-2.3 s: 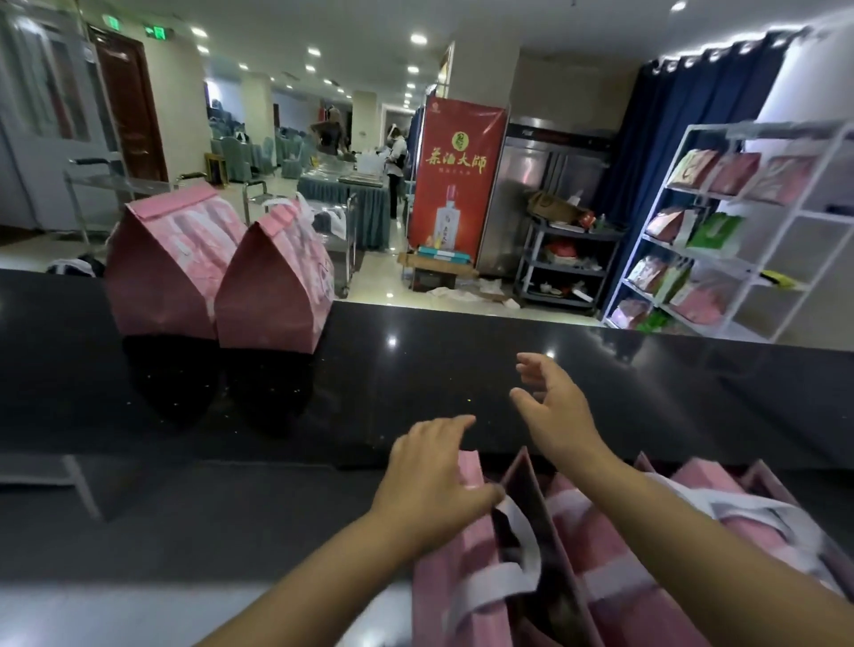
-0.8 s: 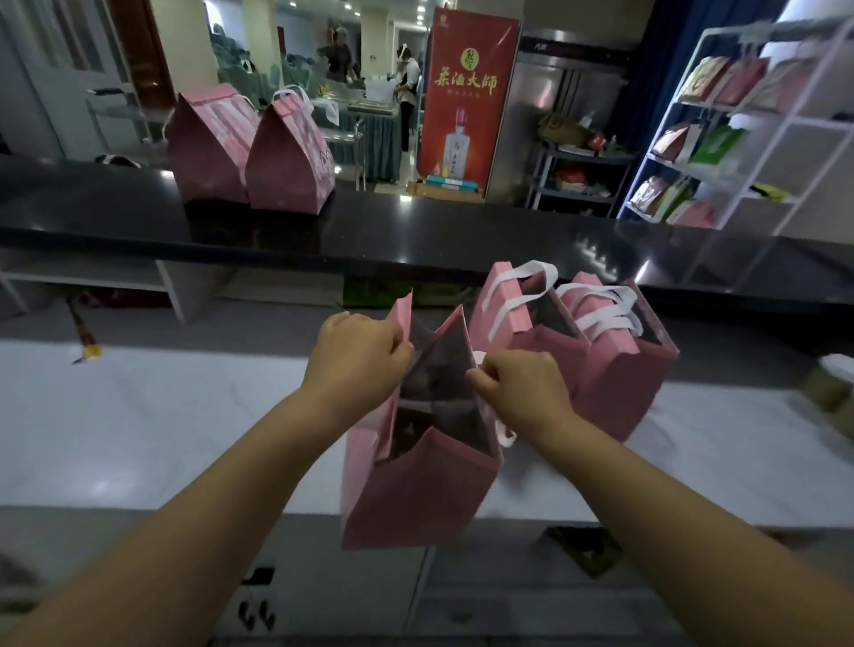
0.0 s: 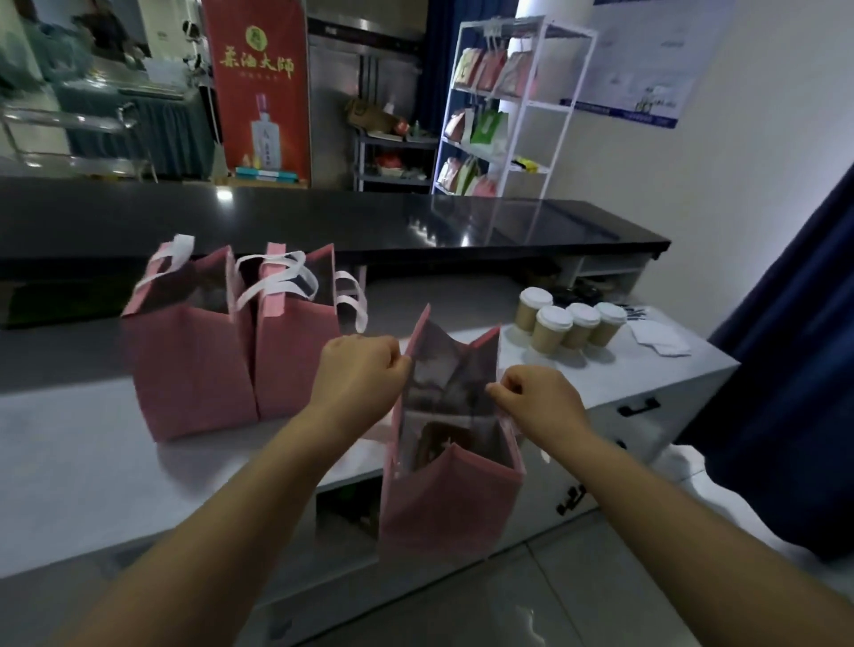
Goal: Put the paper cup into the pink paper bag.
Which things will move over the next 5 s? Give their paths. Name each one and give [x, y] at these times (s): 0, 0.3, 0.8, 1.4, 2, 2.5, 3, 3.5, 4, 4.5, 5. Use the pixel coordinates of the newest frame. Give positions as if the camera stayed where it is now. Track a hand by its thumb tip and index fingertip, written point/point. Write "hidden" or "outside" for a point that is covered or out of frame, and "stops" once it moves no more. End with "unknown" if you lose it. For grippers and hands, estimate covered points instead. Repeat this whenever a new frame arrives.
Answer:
pink paper bag with white handles: [451, 456] [506, 424] [510, 345] [495, 321] [484, 326] [479, 328] [485, 332] [491, 325] [480, 330] stops
paper cup with white lid: [550, 330] [550, 330] [550, 330] [550, 330] [550, 317] [540, 214] [481, 294] [478, 311] [467, 309] [475, 300] [475, 300]
left hand: [404, 346]/[388, 374] [479, 327]/[468, 352] [490, 267]/[482, 282] [483, 251]/[479, 261] [496, 253]/[495, 250] [485, 254]/[483, 248] [468, 255]/[468, 242] [463, 253]/[463, 241] [470, 254]/[474, 257] [505, 274]/[488, 262] [527, 293]/[494, 251]
right hand: [489, 382]/[511, 406] [556, 364]/[572, 385] [544, 290]/[554, 301] [550, 266]/[551, 263] [555, 307]/[559, 298] [548, 222]/[550, 192] [494, 292]/[472, 273] [485, 297]/[460, 288] [478, 304]/[448, 292] [507, 238]/[506, 241] [540, 306]/[522, 286]

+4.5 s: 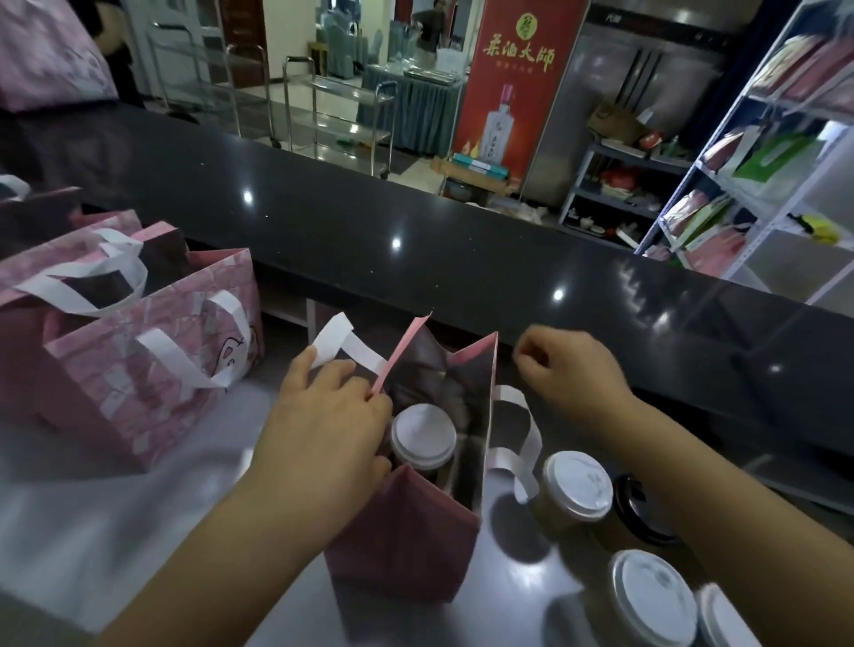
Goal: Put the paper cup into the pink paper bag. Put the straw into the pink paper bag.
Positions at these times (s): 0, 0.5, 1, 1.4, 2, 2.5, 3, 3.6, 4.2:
pink paper bag with white handles: [414, 487] [423, 485] [424, 492] [430, 497] [441, 490] [443, 497] [386, 462] stops
paper cup with white lid: [572, 492] [551, 489] [486, 377] [396, 481] [402, 509] [403, 496] hidden hidden hidden
left hand: [396, 441]/[395, 392] [407, 517]/[406, 379] [394, 518]/[387, 360] [367, 516]/[357, 352] [355, 519]/[346, 354] [384, 498]/[379, 349] [601, 523]/[601, 436] [817, 610]/[790, 561] [830, 603]/[801, 565]
right hand: [519, 355]/[514, 360] [539, 523]/[545, 453] [491, 429]/[455, 322] [380, 505]/[363, 428] [401, 527]/[370, 452] [400, 509]/[376, 458] [571, 433]/[556, 420] [851, 631]/[834, 624] [853, 628]/[837, 620]

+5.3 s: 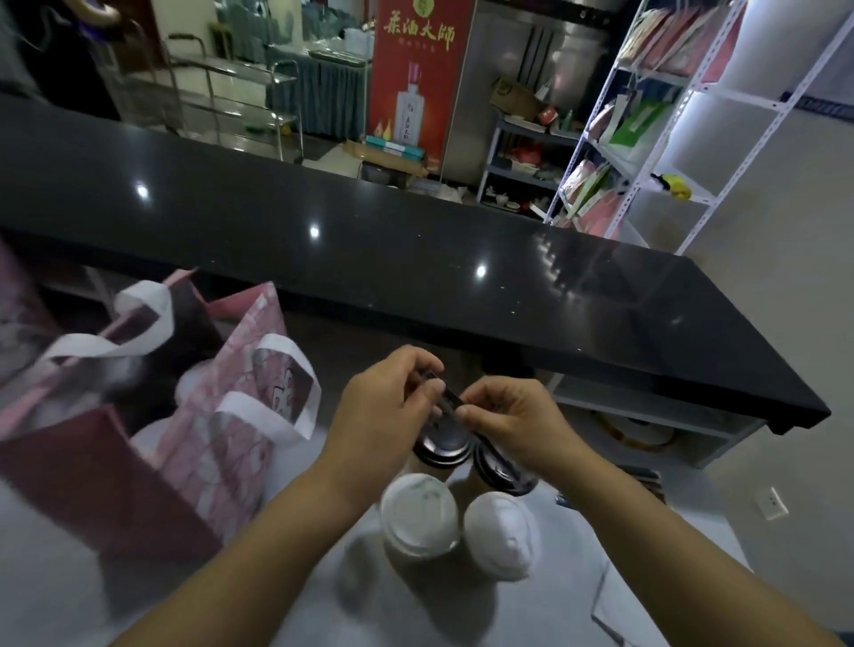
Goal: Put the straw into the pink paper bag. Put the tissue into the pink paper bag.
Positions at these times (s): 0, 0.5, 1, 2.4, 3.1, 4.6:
pink paper bag with white handles: [167, 434] [209, 445] [184, 456] [251, 433] hidden hidden
black wrapped straws: [467, 420] [241, 367] [167, 422] hidden hidden hidden
white tissue: [627, 594] [627, 594] [627, 594] [627, 594] [648, 602] [691, 628]
left hand: [439, 381]/[445, 371] [111, 363]/[100, 332] [63, 434]/[14, 263] [568, 517]/[582, 479] [603, 595]/[611, 553] [715, 619]/[710, 622]
right hand: [454, 414]/[451, 415] [219, 367]/[213, 326] [124, 372]/[138, 380] [649, 551]/[646, 560] [696, 632]/[692, 630] [726, 624]/[712, 619]

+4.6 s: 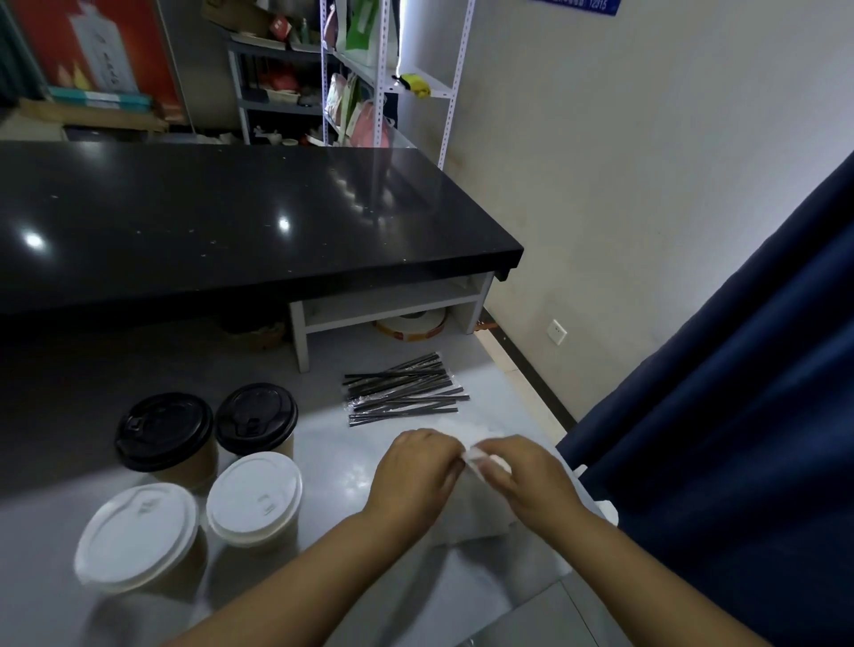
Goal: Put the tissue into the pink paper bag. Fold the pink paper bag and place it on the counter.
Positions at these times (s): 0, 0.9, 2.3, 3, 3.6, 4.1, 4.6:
white tissue: [474, 464] hidden outside hidden hidden hidden hidden
left hand: [461, 456]/[461, 459] outside unknown
right hand: [469, 455]/[469, 454] outside outside outside outside outside outside

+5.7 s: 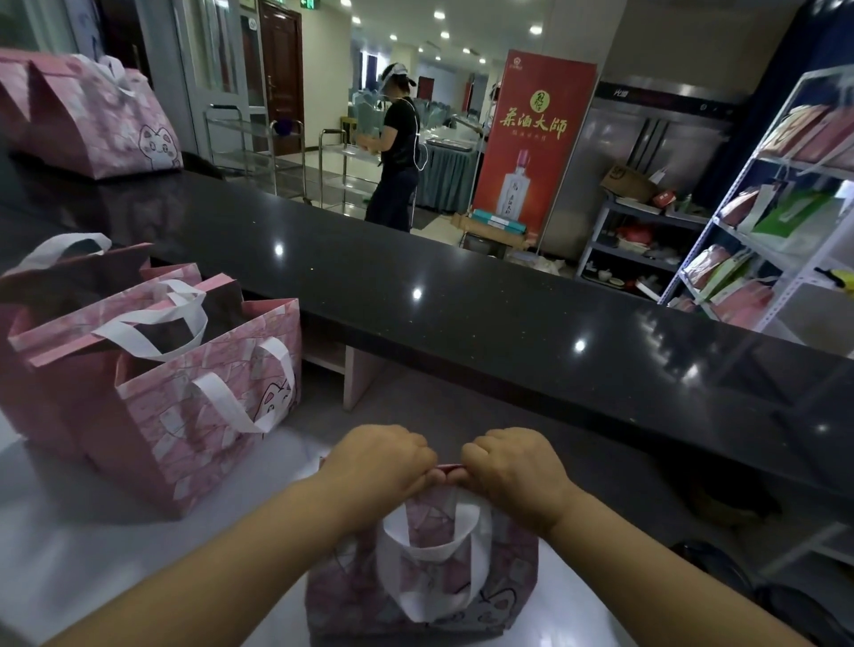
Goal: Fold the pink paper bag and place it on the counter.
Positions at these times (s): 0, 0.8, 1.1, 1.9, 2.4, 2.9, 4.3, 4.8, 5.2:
pink paper bag with white handles: [424, 550] [404, 556] [360, 579] outside outside outside [23, 161] [110, 146] [133, 139]
left hand: [447, 470]/[426, 464] [379, 476]/[351, 483] [331, 502]/[311, 525] outside outside outside outside [24, 130]/[15, 119] [58, 124]/[49, 118]
right hand: [442, 469]/[483, 473] [457, 407]/[474, 450] [446, 435]/[451, 430] outside outside outside [1, 142]/[3, 105] [85, 140]/[105, 128] [114, 135]/[126, 123]

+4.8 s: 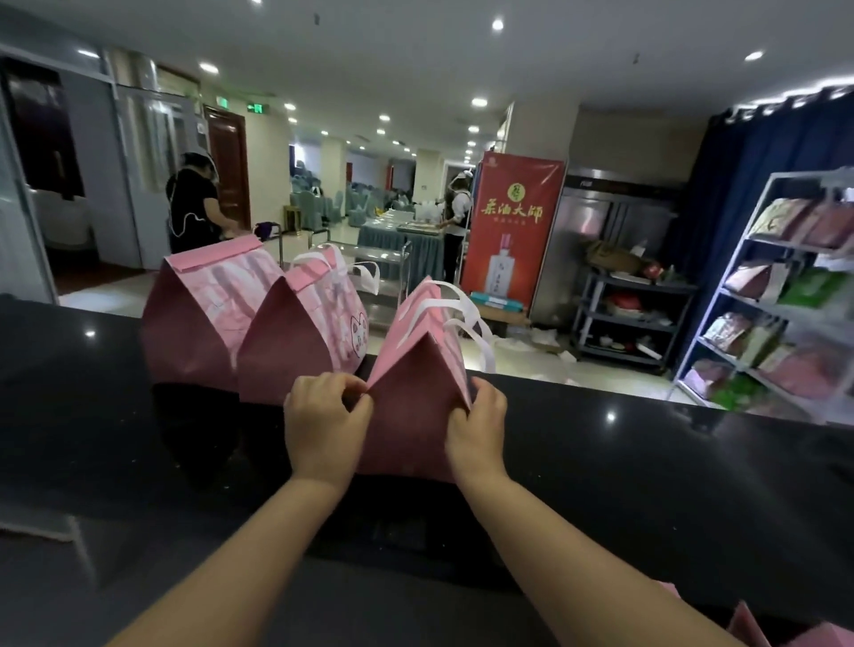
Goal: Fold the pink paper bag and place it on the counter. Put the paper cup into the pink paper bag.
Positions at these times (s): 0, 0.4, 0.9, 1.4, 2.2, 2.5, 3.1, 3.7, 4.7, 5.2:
pink paper bag with white handles: [418, 387] [392, 354] [393, 350] [396, 349] [396, 349] [396, 349] [396, 349] hidden hidden hidden
left hand: [360, 409]/[361, 400] [337, 367]/[333, 364] [340, 364]/[334, 365] [517, 507]/[513, 478] outside outside unknown
right hand: [463, 411]/[466, 380] [426, 372]/[426, 349] [418, 370]/[441, 356] [575, 470]/[569, 452] outside outside unknown

